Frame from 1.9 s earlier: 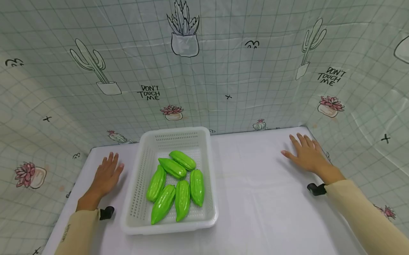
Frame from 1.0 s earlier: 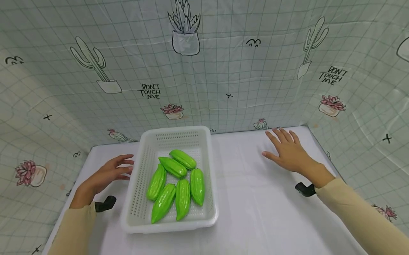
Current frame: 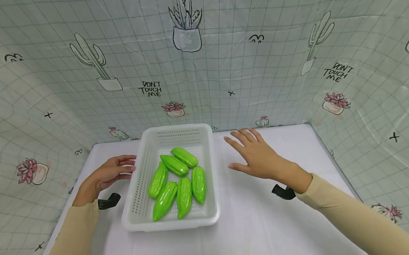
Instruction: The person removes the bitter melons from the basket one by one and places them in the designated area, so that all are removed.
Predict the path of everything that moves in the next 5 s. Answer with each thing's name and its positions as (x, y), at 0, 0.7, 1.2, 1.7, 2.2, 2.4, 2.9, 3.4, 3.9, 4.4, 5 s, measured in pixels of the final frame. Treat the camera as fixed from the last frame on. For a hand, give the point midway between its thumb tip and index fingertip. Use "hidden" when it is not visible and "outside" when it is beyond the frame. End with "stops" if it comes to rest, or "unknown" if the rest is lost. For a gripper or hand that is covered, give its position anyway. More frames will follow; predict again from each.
green bitter melon: (199, 185) (199, 185) (199, 185) (199, 185) (199, 185) (199, 185) (199, 185) (197, 184) (196, 184) (192, 174) (213, 159)
right hand: (229, 152) (201, 166) (193, 171) (185, 170) (185, 174) (189, 178) (194, 186) (197, 186) (196, 187) (193, 176) (213, 161)

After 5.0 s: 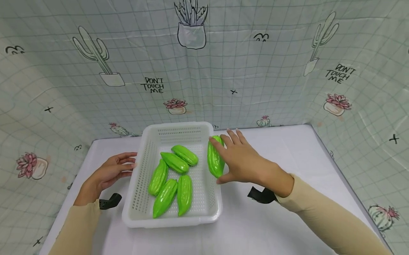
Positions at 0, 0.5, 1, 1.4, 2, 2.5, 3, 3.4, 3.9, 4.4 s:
green bitter melon: (216, 157) (237, 152) (247, 153) (250, 153) (250, 155) (250, 156) (251, 156) (251, 152) (251, 148) (251, 148)
right hand: (215, 160) (236, 155) (246, 154) (248, 153) unknown

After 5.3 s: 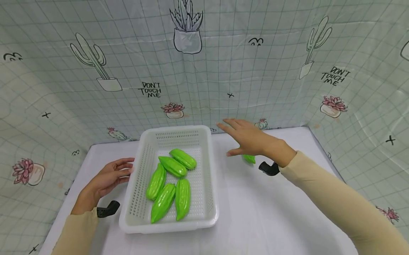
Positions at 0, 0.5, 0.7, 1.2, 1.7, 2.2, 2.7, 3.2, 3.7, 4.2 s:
green bitter melon: (183, 159) (183, 159) (183, 159) (183, 159) (183, 159) (183, 159) (181, 159) (181, 159) (182, 156) (188, 143)
right hand: (224, 140) (203, 142) (197, 144) (185, 148) (177, 152) (177, 156) (182, 159) (184, 160) (184, 158) (189, 146)

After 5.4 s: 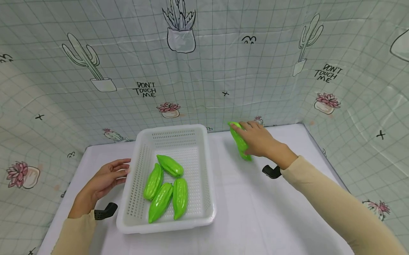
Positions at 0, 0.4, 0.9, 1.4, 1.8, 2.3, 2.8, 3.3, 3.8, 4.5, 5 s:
green bitter melon: (239, 137) (251, 139) (256, 143) stops
right hand: (239, 139) (249, 141) (255, 143) (256, 145) (256, 147) (256, 147) (256, 148) (256, 147) (249, 137) (209, 144) (184, 155)

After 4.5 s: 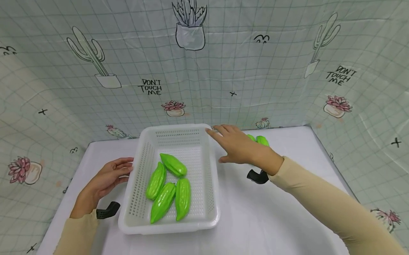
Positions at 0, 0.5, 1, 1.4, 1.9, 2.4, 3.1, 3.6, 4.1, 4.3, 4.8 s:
green bitter melon: (174, 165) (174, 165) (174, 165) (173, 166) (173, 166) (173, 166) (182, 150) (204, 144) (233, 140) (245, 139) (265, 141)
right hand: (215, 146) (189, 156) (176, 160) (174, 164) (174, 168) (175, 167) (185, 152) (207, 147) (234, 144) (245, 142) (264, 144)

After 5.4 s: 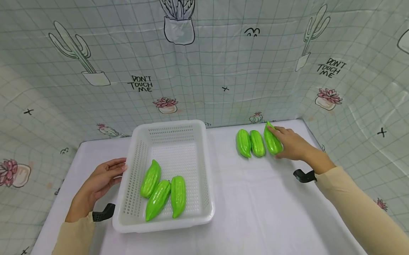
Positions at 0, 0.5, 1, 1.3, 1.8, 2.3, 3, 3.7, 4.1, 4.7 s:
right hand: (271, 142) (272, 146) (271, 145) (272, 146) (272, 146) (272, 145) (255, 142) (235, 149) (221, 155) (202, 166)

